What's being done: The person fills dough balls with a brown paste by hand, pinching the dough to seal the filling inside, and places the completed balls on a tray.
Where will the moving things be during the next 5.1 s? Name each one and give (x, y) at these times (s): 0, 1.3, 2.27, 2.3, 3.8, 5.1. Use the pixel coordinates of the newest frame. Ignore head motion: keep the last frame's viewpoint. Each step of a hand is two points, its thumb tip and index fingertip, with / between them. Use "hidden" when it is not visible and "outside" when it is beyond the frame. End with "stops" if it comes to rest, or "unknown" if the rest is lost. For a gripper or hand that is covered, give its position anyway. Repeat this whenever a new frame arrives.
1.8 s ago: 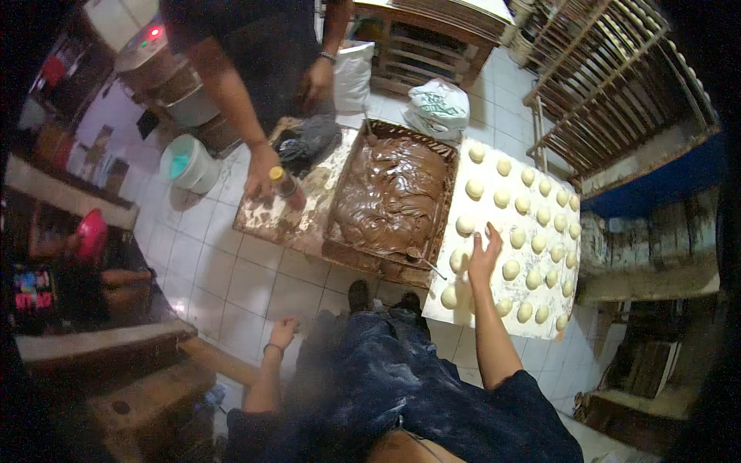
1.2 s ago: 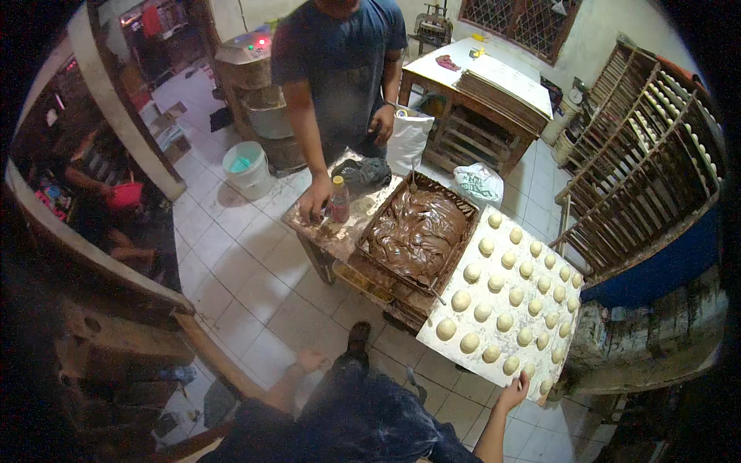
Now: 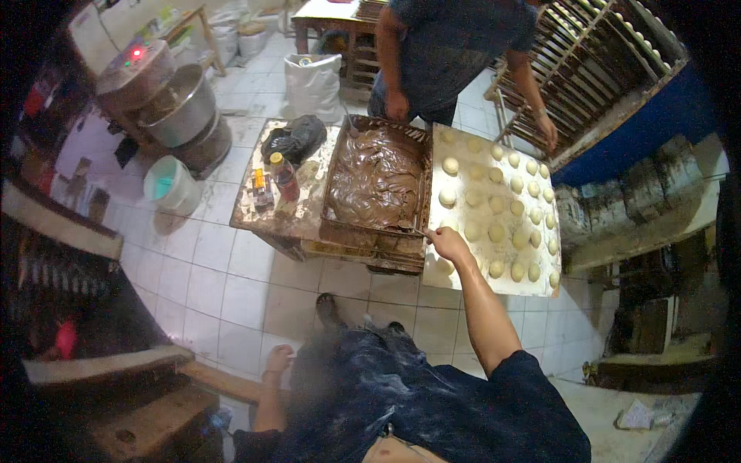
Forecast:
metal spoon: (419, 230) (379, 218) (395, 240) (395, 241) (396, 252) (403, 259)
left hand: (288, 348)/(289, 348) (262, 337)/(265, 337) (262, 313)/(262, 314) (262, 314)/(262, 315) (251, 318)/(252, 321) (251, 306)/(253, 307)
right hand: (429, 231)/(433, 243) (392, 221)/(388, 226) (402, 252)/(393, 263) (402, 253)/(394, 264) (401, 265)/(393, 274) (411, 257)/(406, 253)

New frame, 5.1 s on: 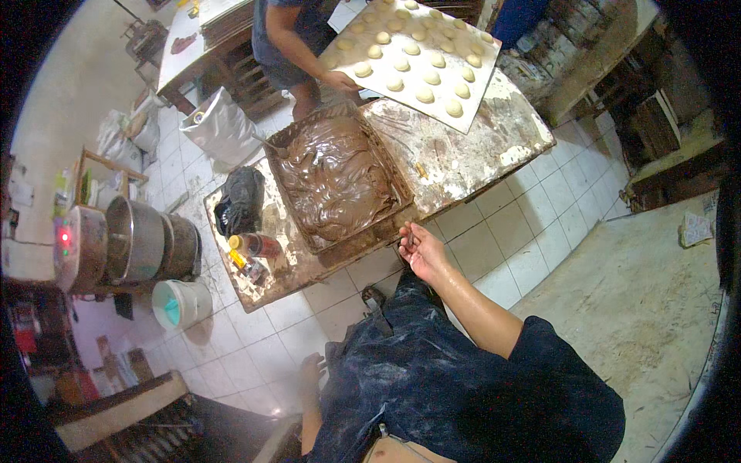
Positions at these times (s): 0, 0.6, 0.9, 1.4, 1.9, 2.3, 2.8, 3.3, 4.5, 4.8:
metal spoon: (409, 233) (437, 191) (421, 208) (424, 203) (395, 218) (408, 204) (393, 211) (383, 234) hidden hidden
left hand: (314, 356)/(317, 353) (317, 355)/(320, 355) (315, 360)/(317, 358) (315, 357)/(317, 354) (320, 355)/(321, 353) (328, 354)/(330, 355) (326, 355)/(328, 355) (328, 354)/(329, 353) (337, 309)/(339, 313) (332, 309)/(334, 313)
right hand: (415, 224)/(407, 223) (441, 199)/(437, 203) (428, 216)/(421, 216) (429, 209)/(421, 212) (407, 223)/(407, 226) (419, 210)/(419, 215) (401, 217)/(400, 210) (380, 243)/(382, 220) (439, 257)/(441, 250) (435, 265)/(435, 269)

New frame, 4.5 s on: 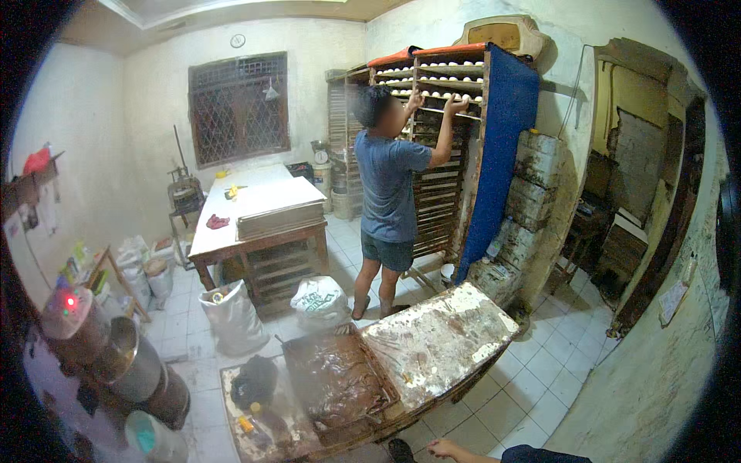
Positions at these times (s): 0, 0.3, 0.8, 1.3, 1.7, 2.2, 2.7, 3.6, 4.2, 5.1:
pale dough ball: hidden hidden hidden hidden (477, 111) (477, 111) (477, 111) (438, 396) (459, 396) (450, 405)
left hand: outside outside outside outside outside outside outside outside/(366, 462) (460, 398)/(451, 395) (451, 410)/(444, 404)
right hand: (424, 449)/(425, 443) (420, 455)/(420, 459) (421, 452)/(420, 455) (416, 456)/(416, 458) (416, 455)/(416, 455) (419, 459)/(420, 460) (394, 414)/(395, 408) (443, 393)/(436, 391) (465, 397)/(455, 392) (459, 405)/(453, 404)

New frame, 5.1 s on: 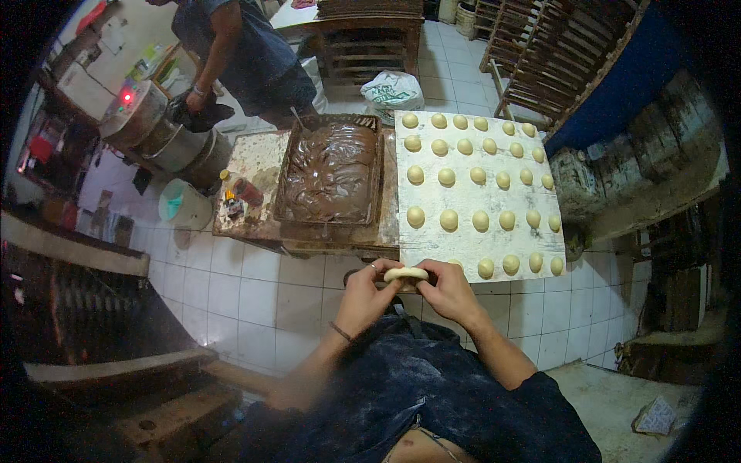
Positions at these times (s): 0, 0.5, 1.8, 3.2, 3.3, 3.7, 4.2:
metal spoon: hidden hidden (338, 215) (315, 202) (308, 201) (296, 221) (336, 218)
pale dough ball: (405, 274) (401, 267) (293, 269) (275, 223) (276, 216) (285, 228) (274, 224)
left hand: (398, 280)/(399, 267) (401, 276)/(402, 267) (294, 260)/(303, 252) (256, 211)/(277, 210) (257, 203)/(280, 203) (268, 206)/(298, 217) (260, 211)/(277, 211)
right hand: (413, 282)/(413, 275) (413, 272)/(411, 266) (348, 211)/(350, 208) (324, 195)/(322, 200) (315, 196)/(313, 199) (318, 223)/(298, 214) (346, 224)/(344, 216)

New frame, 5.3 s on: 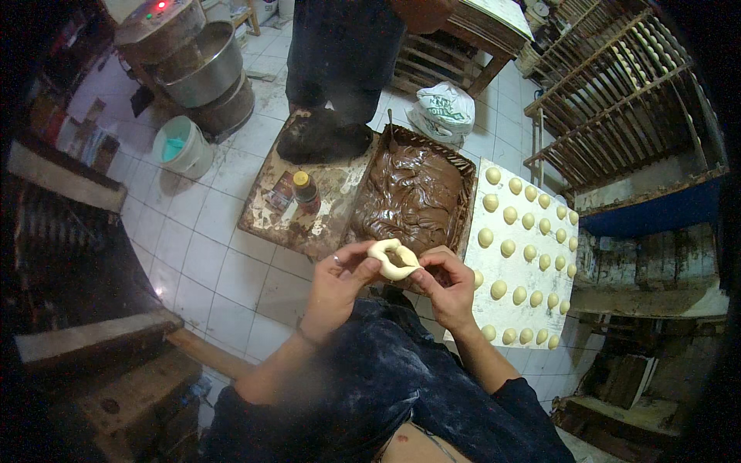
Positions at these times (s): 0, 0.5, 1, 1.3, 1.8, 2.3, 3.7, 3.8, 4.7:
pale dough ball: (394, 259) (398, 290) (393, 283) (395, 277) (393, 296) (382, 290) (384, 288) (381, 290) (397, 303)
left hand: (371, 259)/(374, 238) (388, 288)/(397, 274) (378, 282)/(380, 270) (388, 279)/(390, 268) (401, 298)/(402, 269) (394, 307)/(394, 282) (398, 311)/(399, 274) (400, 312)/(400, 276) (413, 311)/(412, 285)
right hand: (414, 273)/(416, 265) (412, 297)/(411, 273) (412, 280)/(411, 274) (406, 291)/(405, 274) (411, 303)/(407, 290) (397, 302)/(396, 290) (400, 296)/(395, 278) (399, 297)/(393, 279) (413, 310)/(407, 298)

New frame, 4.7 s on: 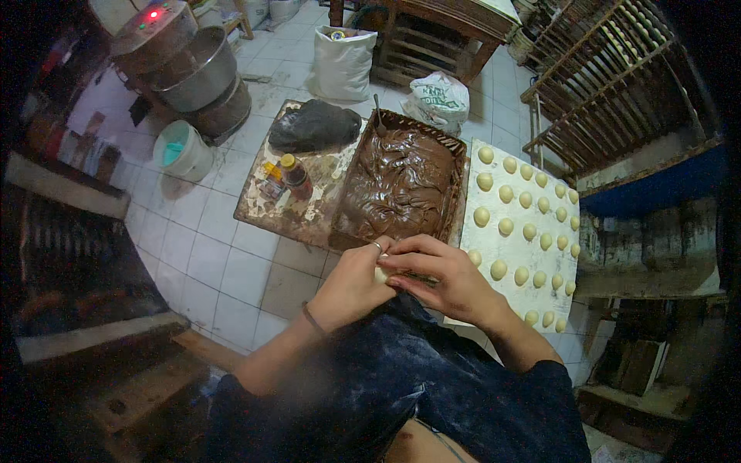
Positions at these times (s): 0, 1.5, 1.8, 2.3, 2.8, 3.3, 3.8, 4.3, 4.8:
pale dough ball: (382, 274) (535, 349) (530, 355) (544, 358) (525, 337) (450, 338) (453, 333) (451, 334) hidden
left hand: (400, 284)/(398, 256) (561, 364)/(569, 334) (559, 361)/(558, 349) (574, 373)/(579, 342) (534, 336)/(541, 299) (436, 315)/(454, 319) (447, 314)/(462, 313) (447, 335)/(436, 318) (319, 333)/(319, 332)
right hand: (397, 280)/(390, 266) (534, 347)/(528, 320) (535, 349)/(526, 318) (556, 349)/(542, 320) (521, 349)/(526, 317) (458, 348)/(462, 331) (454, 348)/(459, 329) (448, 342)/(455, 321) (448, 292)/(459, 274)

